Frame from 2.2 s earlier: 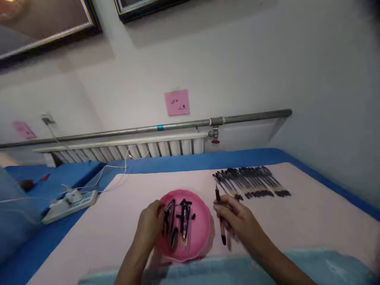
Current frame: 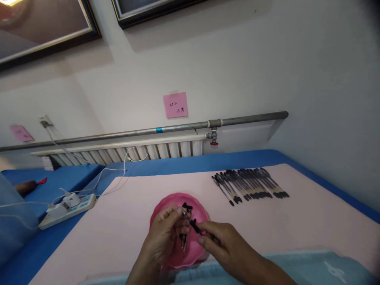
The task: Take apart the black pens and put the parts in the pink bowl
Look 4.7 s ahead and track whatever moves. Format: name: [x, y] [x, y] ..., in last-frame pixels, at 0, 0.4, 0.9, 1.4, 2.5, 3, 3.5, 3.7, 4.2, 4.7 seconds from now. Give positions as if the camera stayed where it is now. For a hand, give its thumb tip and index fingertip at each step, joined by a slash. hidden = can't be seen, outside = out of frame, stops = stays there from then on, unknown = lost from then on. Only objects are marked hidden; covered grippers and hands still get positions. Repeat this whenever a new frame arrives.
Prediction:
black gel pen: [209, 236] [208, 235] [206, 234] [205, 234] [206, 234] [205, 234] [205, 237] [205, 238] [213, 236] [215, 231]
left hand: [185, 208]/[186, 211] [186, 209]/[188, 213] [189, 209]/[191, 214] [191, 210]/[193, 209] [192, 211]/[190, 216] [192, 213]/[193, 211] [189, 206]/[191, 211] [190, 212]/[190, 216] [163, 199]/[163, 199] [161, 216]/[164, 218]
right hand: [199, 234]/[206, 246] [199, 235]/[201, 242] [200, 232]/[206, 239] [197, 232]/[203, 242] [198, 231]/[204, 241] [198, 231]/[202, 241] [198, 231]/[202, 242] [198, 232]/[205, 243] [203, 221]/[207, 230] [206, 217]/[208, 226]

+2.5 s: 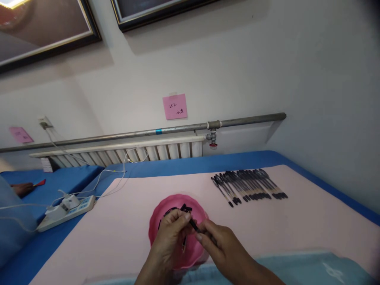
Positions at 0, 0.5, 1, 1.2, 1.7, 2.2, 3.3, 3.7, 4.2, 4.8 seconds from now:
black gel pen: [205, 236] [204, 236] [204, 238] [204, 239] [212, 237] [214, 232] [212, 235] [207, 235] [206, 228] [200, 232]
clear pen cap with black clip: hidden hidden hidden hidden [162, 231] [162, 231] [164, 221] [168, 213] [179, 220] [184, 220]
left hand: [191, 213]/[190, 217] [191, 214]/[192, 212] [188, 208]/[190, 212] [189, 213]/[189, 217] [162, 200]/[162, 200] [160, 217]/[164, 220] [169, 222]/[171, 218] [178, 217]/[177, 204] [181, 224]/[185, 216] [196, 225]/[191, 224]
right hand: [197, 232]/[203, 243] [197, 232]/[202, 242] [197, 232]/[202, 243] [197, 233]/[205, 245] [202, 222]/[206, 232] [205, 219]/[207, 228] [202, 221]/[206, 230] [197, 232]/[200, 240] [201, 226]/[194, 226] [200, 233]/[204, 236]

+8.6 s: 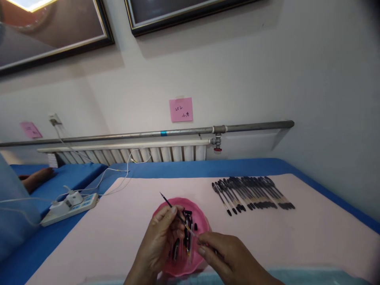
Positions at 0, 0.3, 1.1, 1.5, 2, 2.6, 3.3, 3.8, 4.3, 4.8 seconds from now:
clear pen barrel: [203, 243] [203, 244] [218, 242] [220, 230] [222, 230] [228, 216] [229, 218] [229, 221] [230, 221] [229, 218]
thin black ink refill: [175, 211] [172, 209] [214, 238] [220, 225] [221, 225] [230, 213] [229, 216] stops
small black pen end plug: hidden hidden hidden [168, 227] [180, 231] [200, 236] [207, 241] [207, 244] [207, 244] [206, 236]
left hand: [179, 207]/[183, 208] [176, 205]/[179, 207] [181, 209]/[187, 209] [166, 215]/[168, 215] [170, 222]/[171, 226] [201, 231]/[197, 225] [208, 241]/[203, 230] [208, 242]/[203, 234] [208, 241]/[202, 235] [211, 240]/[200, 227]
right hand: [199, 245]/[205, 260] [199, 248]/[207, 262] [201, 236]/[206, 247] [212, 219]/[208, 220] [211, 221]/[208, 219] [225, 207]/[222, 206] [224, 212]/[220, 214] [223, 212]/[220, 217] stops

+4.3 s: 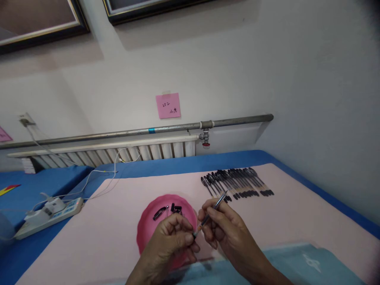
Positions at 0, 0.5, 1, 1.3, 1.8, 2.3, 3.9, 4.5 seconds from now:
clear pen barrel: [210, 214] [210, 211] [212, 210] [212, 210] [212, 209] [211, 210] [208, 221] [194, 239]
thin black ink refill: [213, 211] [212, 208] [214, 208] [214, 208] [215, 207] [213, 207] [207, 217] [192, 236]
small black pen end plug: [193, 237] [193, 229] [193, 227] [193, 226] hidden hidden [214, 248] hidden
left hand: [194, 234]/[189, 229] [197, 233]/[188, 221] [196, 223]/[194, 239] [196, 225]/[199, 237] [193, 218]/[195, 232] [197, 221]/[198, 240] [174, 218]/[177, 211] [173, 209]/[172, 207]
right hand: [208, 205]/[206, 211] [207, 203]/[206, 211] [208, 203]/[207, 209] [208, 203]/[208, 208] [207, 203]/[207, 210] [207, 203]/[206, 210] [200, 210]/[207, 223] [186, 242]/[196, 251]

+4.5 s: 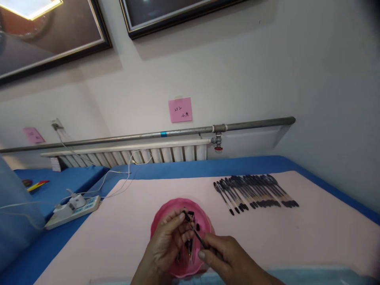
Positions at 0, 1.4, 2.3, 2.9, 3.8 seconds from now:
clear pen barrel: [209, 247] [228, 239] [222, 234] stops
black rubber pen grip: [186, 216] [221, 213] [215, 218] stops
small black pen end plug: hidden [237, 271] [230, 254] stops
left hand: [187, 213]/[185, 212] [175, 209]/[175, 210] [178, 224]/[183, 225] [172, 216]/[176, 215] [176, 212]/[177, 214]
right hand: [200, 250]/[211, 260] [215, 215]/[214, 212] [212, 225]/[219, 232] [212, 224]/[222, 233] [211, 226]/[221, 236]

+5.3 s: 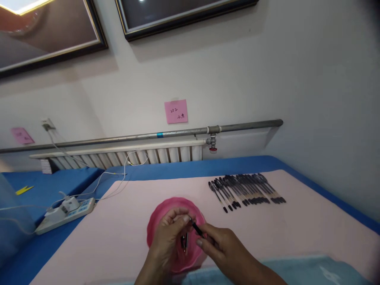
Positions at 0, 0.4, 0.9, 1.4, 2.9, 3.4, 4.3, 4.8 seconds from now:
clear pen barrel: [208, 240] [217, 245] [205, 236] [203, 237] [202, 239] [205, 237] [204, 234] [202, 240]
black rubber pen grip: [197, 229] [205, 233] [191, 222] [189, 222] [186, 221] [191, 218] [191, 217] [188, 223]
left hand: [189, 215]/[187, 211] [201, 222]/[198, 219] [187, 211]/[183, 209] [182, 210]/[179, 207] [182, 209]/[177, 207] [168, 203]/[169, 200] [169, 210]/[168, 206] [170, 206]/[167, 204]
right hand: [197, 238]/[200, 247] [208, 242]/[215, 248] [208, 244]/[210, 249] [209, 239]/[210, 247] [209, 234]/[208, 249] [206, 238]/[211, 250] [208, 239]/[210, 249] [206, 245]/[206, 253]

